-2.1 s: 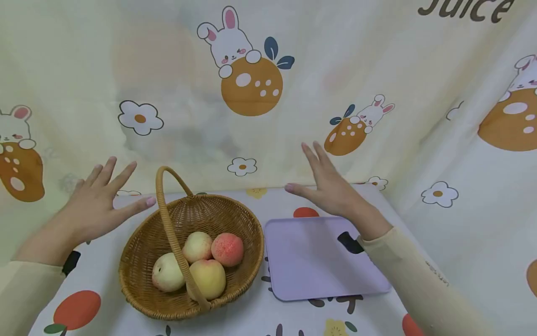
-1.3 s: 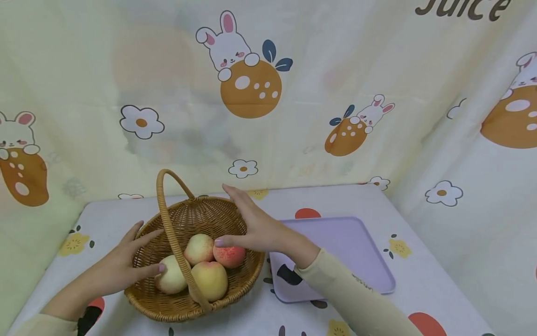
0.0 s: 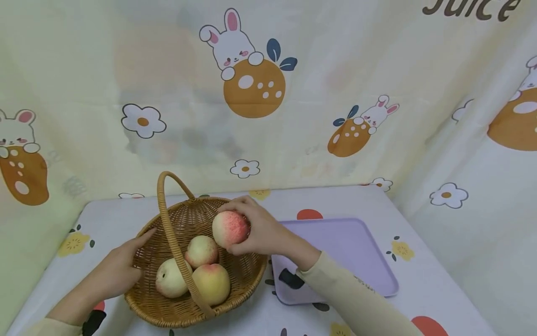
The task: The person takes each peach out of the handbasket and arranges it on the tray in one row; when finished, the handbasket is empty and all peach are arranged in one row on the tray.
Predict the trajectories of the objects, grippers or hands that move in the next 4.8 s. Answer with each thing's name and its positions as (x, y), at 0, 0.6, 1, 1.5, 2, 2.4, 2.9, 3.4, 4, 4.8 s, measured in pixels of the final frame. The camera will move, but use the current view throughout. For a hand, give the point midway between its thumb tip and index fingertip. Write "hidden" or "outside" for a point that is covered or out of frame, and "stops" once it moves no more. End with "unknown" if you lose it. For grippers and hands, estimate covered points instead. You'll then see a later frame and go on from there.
red-blushed peach: (230, 229) (288, 215) (286, 247) (284, 255) stops
yellow peach with a red tip: (211, 284) (211, 284) (211, 284) (211, 284) (211, 284) (211, 284) (211, 284) (210, 284) (218, 249) (299, 224)
right hand: (234, 229) (294, 213) (291, 240) (291, 249) (281, 229) (245, 220) (220, 251) (220, 280) (223, 249) (306, 219)

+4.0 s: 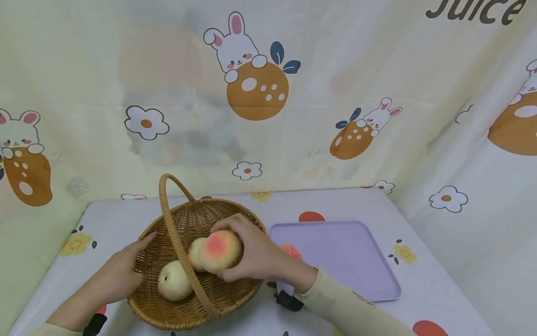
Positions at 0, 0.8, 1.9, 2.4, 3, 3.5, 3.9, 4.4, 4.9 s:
yellow peach with a red tip: (221, 251) (301, 226) (319, 259) stops
pale peach with red speckles: (201, 254) (201, 254) (201, 254) (201, 254) (201, 254) (201, 254) (205, 255) (207, 257) (212, 275)
right hand: (225, 251) (308, 221) (325, 253) (313, 227) (233, 232) (218, 248) (221, 254) (221, 255) (225, 275)

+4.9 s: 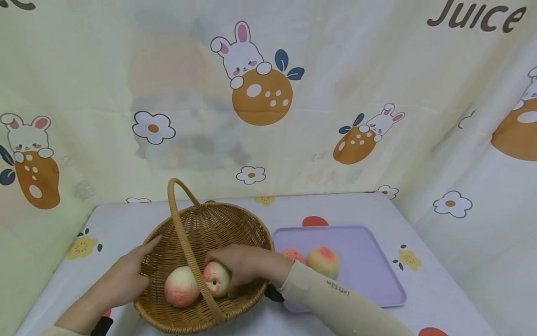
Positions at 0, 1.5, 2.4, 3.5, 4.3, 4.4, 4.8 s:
pale peach with red speckles: (216, 278) (314, 234) (361, 266) (354, 264) stops
right hand: (229, 278) (317, 230) (360, 261) (356, 260) (256, 226) (243, 232) (215, 255)

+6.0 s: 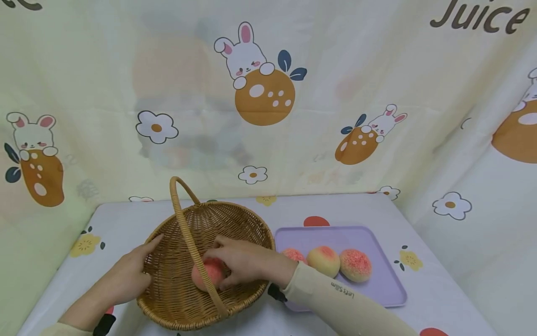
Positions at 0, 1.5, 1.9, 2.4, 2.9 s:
pale peach with pink blush: (207, 273) (276, 232) (328, 235) (379, 244) (392, 259)
right hand: (221, 272) (282, 227) (333, 227) (383, 234) (395, 248)

